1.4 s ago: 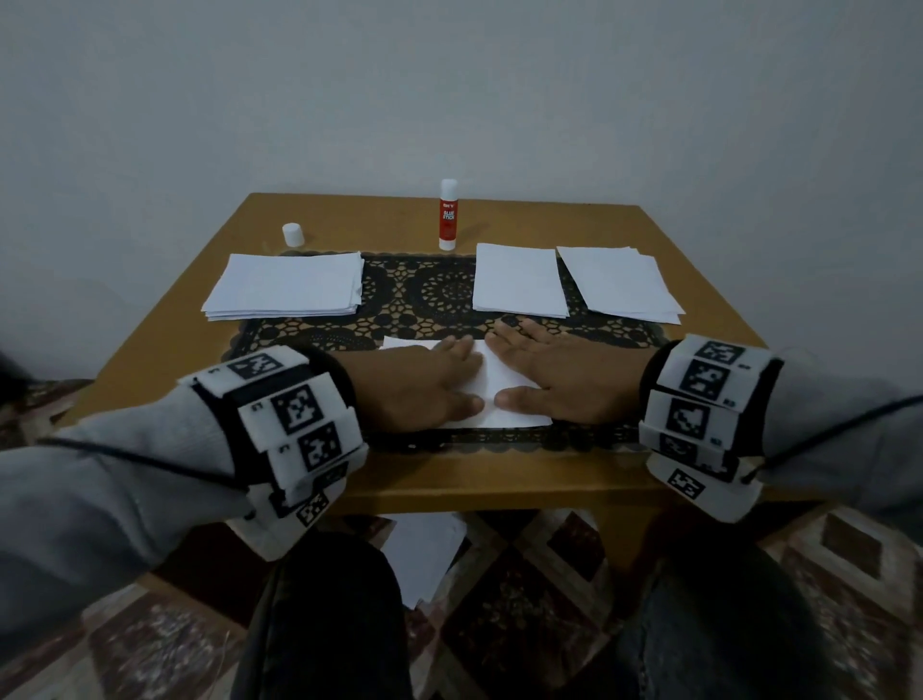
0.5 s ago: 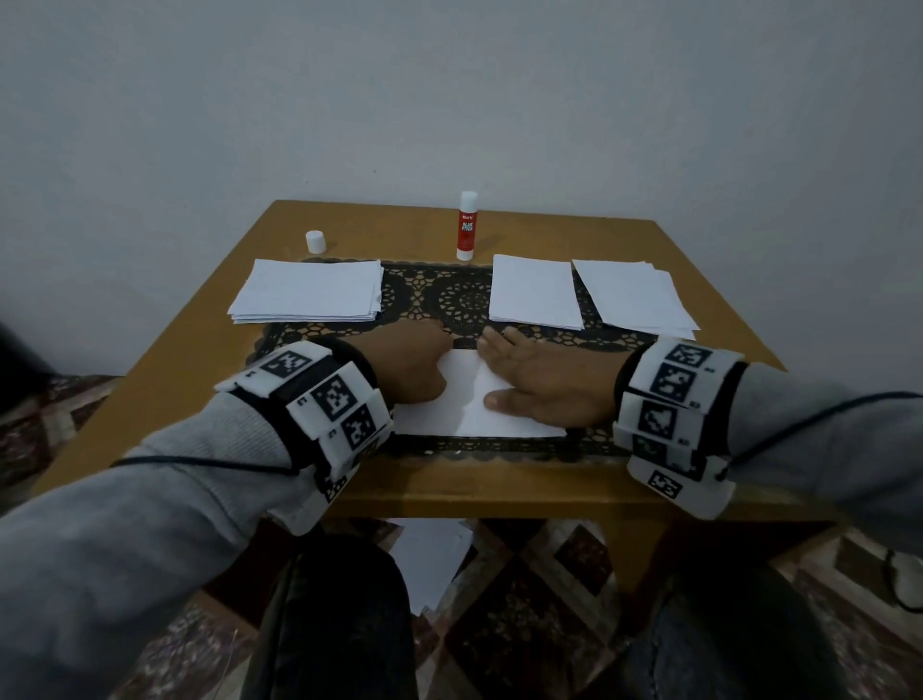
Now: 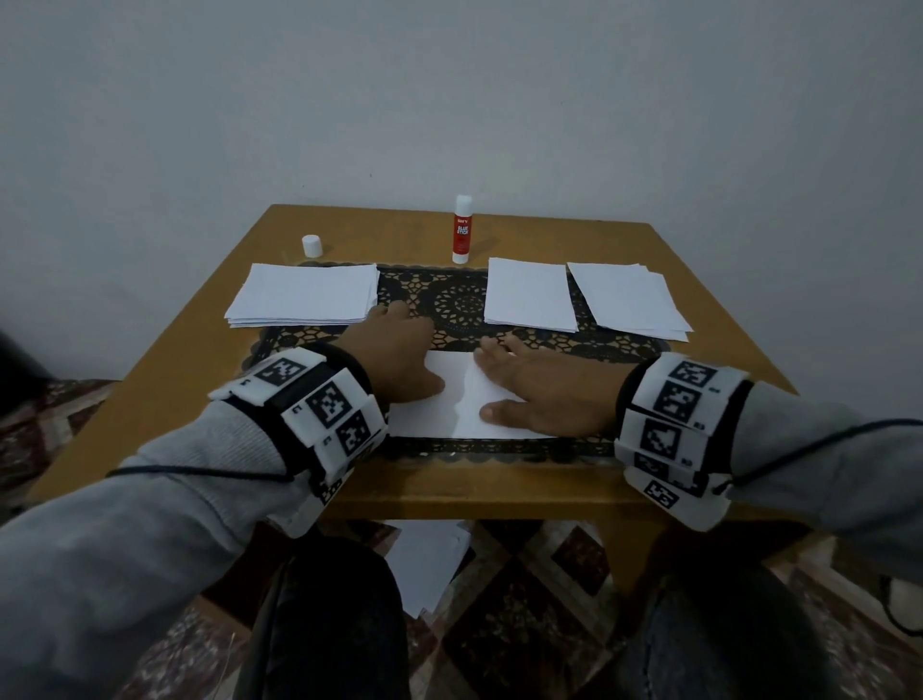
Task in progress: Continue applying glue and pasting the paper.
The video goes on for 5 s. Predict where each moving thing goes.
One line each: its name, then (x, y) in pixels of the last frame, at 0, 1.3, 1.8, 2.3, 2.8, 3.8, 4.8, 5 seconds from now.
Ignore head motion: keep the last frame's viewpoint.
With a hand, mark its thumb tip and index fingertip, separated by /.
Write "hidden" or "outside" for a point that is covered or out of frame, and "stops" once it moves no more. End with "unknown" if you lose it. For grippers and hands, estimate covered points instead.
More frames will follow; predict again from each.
white double paper sheet: (464, 394) (302, 274) (304, 290) (307, 282) stops
white paper sheet: (529, 293) (529, 293) (529, 293) (529, 293) (529, 293) (529, 293) (540, 313) (534, 287)
left hand: (446, 377)/(428, 339) (250, 264)/(250, 269) (250, 292)/(245, 289) (370, 263)/(375, 251) (503, 319)/(516, 297) (505, 280)/(501, 283) (540, 285)/(538, 267) (506, 274)/(510, 273)
right hand: (484, 410)/(479, 349) (369, 275)/(377, 275) (379, 288)/(387, 296) (575, 283)/(580, 297) (583, 291)/(584, 301) (589, 294)/(588, 297) (566, 280)/(582, 294) (565, 287)/(574, 293)

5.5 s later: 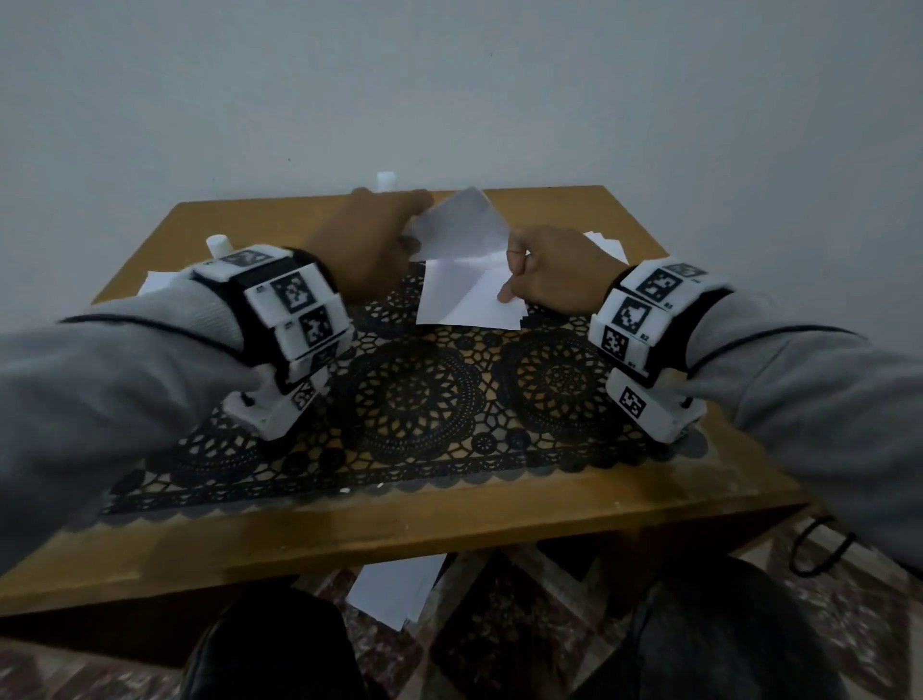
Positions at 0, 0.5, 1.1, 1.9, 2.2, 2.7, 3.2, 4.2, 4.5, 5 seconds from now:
red and white glue stick: (387, 183) (387, 183) (387, 183) (385, 205) (361, 230) (313, 327) (347, 323) (454, 292) (445, 313) (455, 343)
white paper sheet: (461, 227) (396, 392) (407, 393) (422, 395) (407, 388) stops
left hand: (407, 236)/(422, 225) (272, 361)/(388, 366) (340, 393)/(386, 372) (350, 434)/(360, 407) (392, 449)/(383, 382) (414, 469)/(399, 379) (419, 479)/(399, 379) (372, 416)/(434, 357) stops
right hand: (505, 293)/(517, 274) (511, 290)/(524, 278) (487, 252)/(484, 246) (368, 213)/(388, 215) (349, 239)/(365, 240) (295, 344)/(315, 333) (333, 324)/(347, 319) (442, 284)/(461, 282) (430, 308)/(448, 305) (436, 352)/(458, 348)

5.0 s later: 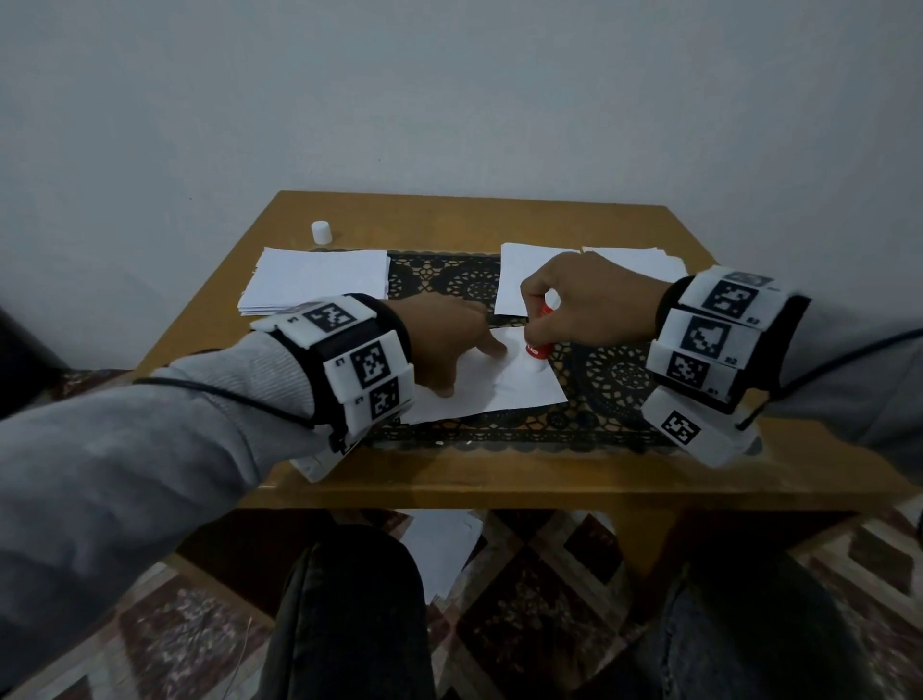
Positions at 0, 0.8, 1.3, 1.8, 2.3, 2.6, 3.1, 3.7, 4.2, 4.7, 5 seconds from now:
red and white glue stick: (542, 329) (593, 324) (593, 325) (587, 302) (522, 291) (487, 299) (502, 336) (522, 373) (571, 296) (531, 304) (529, 312)
white paper sheet: (477, 375) (482, 373) (478, 365) (457, 364) (459, 383) (459, 385) (460, 383) (457, 371) (470, 355) (478, 363) (478, 363)
left hand: (456, 385)/(511, 339) (483, 417)/(469, 318) (481, 404)/(462, 324) (446, 339)/(505, 326) (451, 385)/(453, 341) (457, 384)/(466, 326) (456, 387)/(465, 327) (457, 317)/(476, 313) (431, 334)/(473, 327) (465, 381)/(471, 338) (466, 379)/(483, 333)
right hand: (521, 337)/(541, 335) (564, 326)/(586, 331) (564, 326)/(581, 331) (557, 303)/(575, 306) (497, 288)/(515, 288) (468, 291)/(484, 288) (480, 340)/(503, 339) (491, 382)/(515, 382) (549, 286)/(574, 293) (511, 302)/(529, 301) (511, 311)/(531, 311)

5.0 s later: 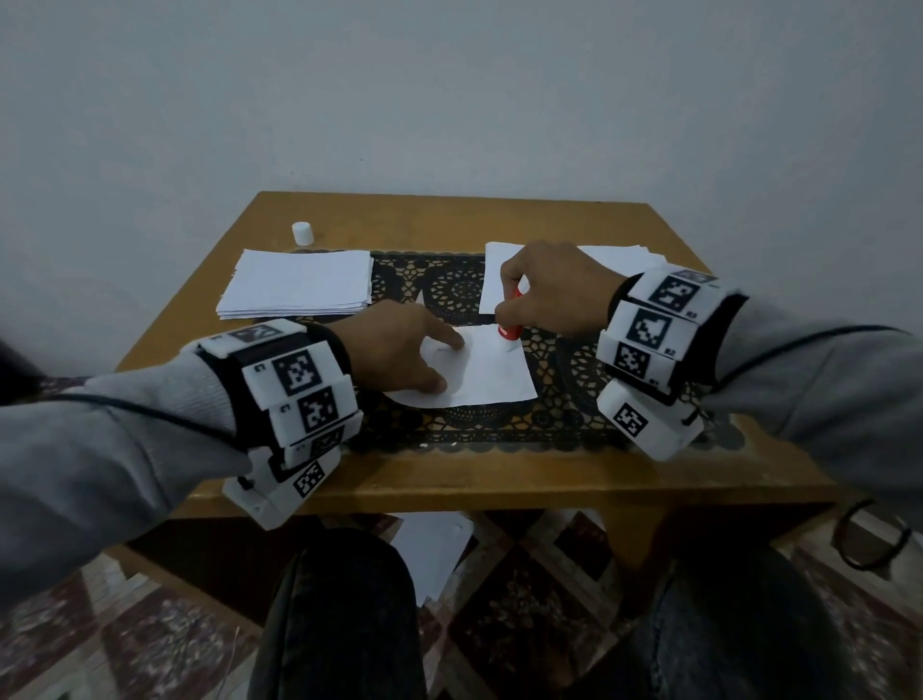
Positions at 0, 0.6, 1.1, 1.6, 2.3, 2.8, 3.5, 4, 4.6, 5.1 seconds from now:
red and white glue stick: (512, 312) (545, 353) (512, 208) (445, 206) (459, 208) stops
white paper sheet: (463, 364) (460, 363) (456, 360) (438, 343) (439, 347) (458, 355) (461, 356) (460, 357) (459, 358) (452, 379)
white paper sheet: (629, 258) (629, 258) (629, 258) (629, 258) (629, 258) (629, 258) (600, 256) (601, 261) (640, 207) (477, 241)
left hand: (451, 381)/(467, 334) (450, 383)/(468, 337) (455, 388)/(470, 336) (456, 383)/(472, 333) (453, 386)/(468, 334) (452, 386)/(470, 339) (452, 385)/(470, 339) (452, 385)/(470, 340) (453, 383)/(455, 361) (417, 268)/(422, 279)
right hand: (495, 310)/(515, 310) (526, 377)/(543, 364) (499, 229)/(517, 210) (450, 241)/(469, 220) (487, 223)/(506, 225) (595, 314)/(611, 297) (588, 305)/(605, 279) (615, 265)/(638, 278) (655, 191)/(673, 189) (530, 230)/(525, 220)

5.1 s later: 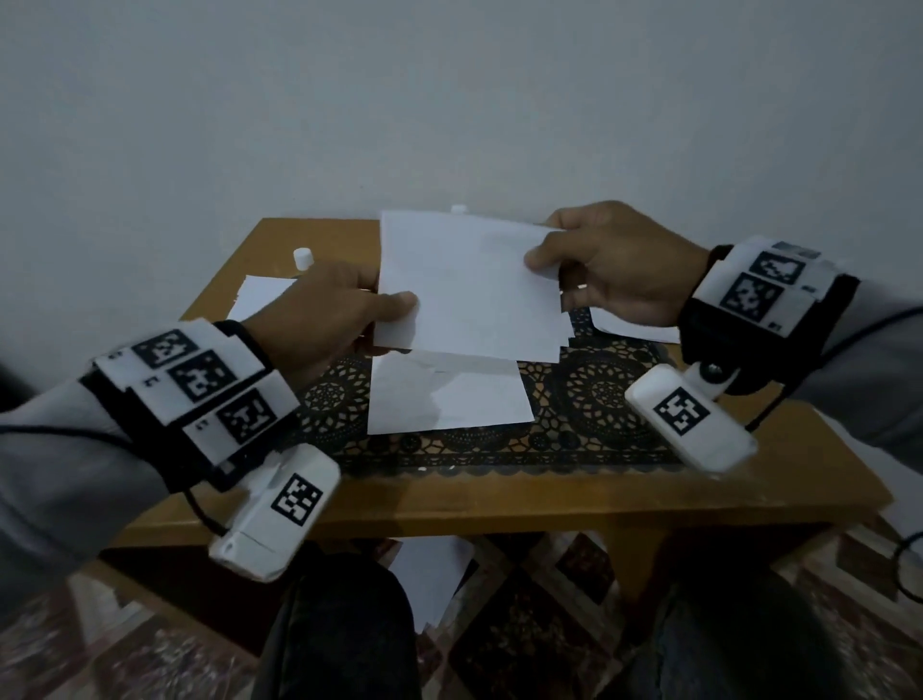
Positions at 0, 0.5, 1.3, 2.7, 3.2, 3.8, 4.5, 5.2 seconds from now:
white paper sheet: (469, 286) (447, 355) (445, 387) (442, 392) (444, 388) (453, 381) (449, 388) (448, 389)
left hand: (415, 295)/(420, 305) (381, 342)/(359, 365) (389, 374)/(357, 388) (404, 422)/(410, 354) (404, 422)/(410, 355) (478, 440)/(475, 379) (389, 368)/(396, 366) (378, 344)/(400, 353)
right hand: (524, 257)/(519, 248) (513, 351)/(526, 361) (507, 373)/(527, 380) (473, 426)/(481, 356) (459, 452)/(455, 375) (489, 402)/(486, 345) stops

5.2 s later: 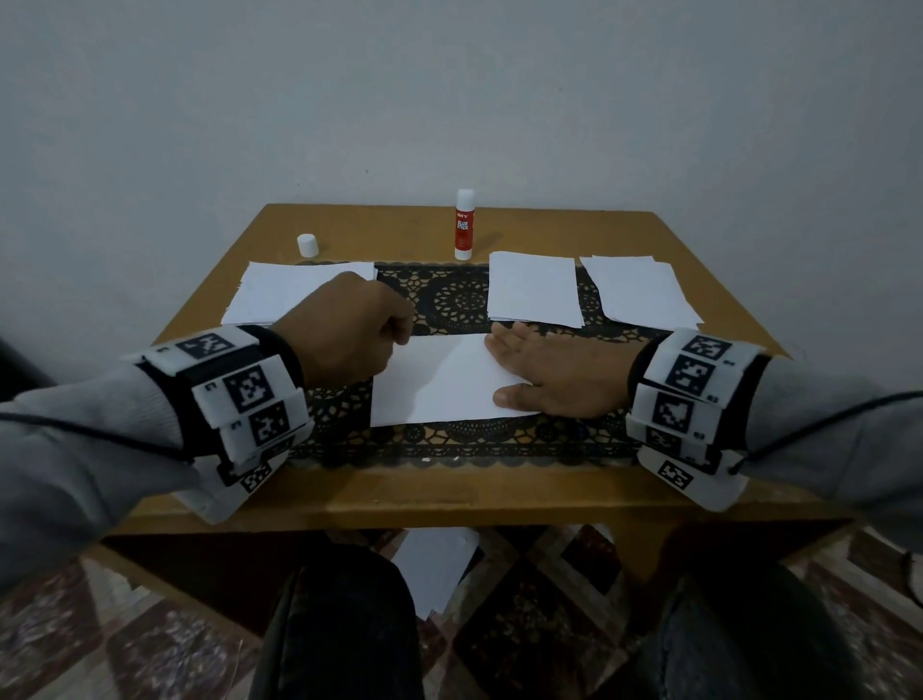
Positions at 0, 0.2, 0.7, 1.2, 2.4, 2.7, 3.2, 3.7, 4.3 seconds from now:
white paper sheet: (451, 378) (460, 377) (440, 378) (456, 377) (446, 367) (421, 352) (330, 269) (302, 285) (314, 292)
left hand: (382, 332)/(405, 341) (427, 402)/(433, 351) (402, 412)/(422, 349) (423, 400)/(420, 333) (417, 321)/(421, 309) (380, 314)/(382, 270) (266, 219)/(254, 211) (257, 292)/(247, 263) (292, 271)/(294, 257)
right hand: (497, 392)/(491, 334) (497, 394)/(491, 335) (432, 406)/(443, 333) (500, 410)/(498, 339) (477, 402)/(500, 338) (488, 347)/(528, 343) (396, 285)/(405, 285) (354, 285)/(366, 295) (459, 248)/(477, 264)

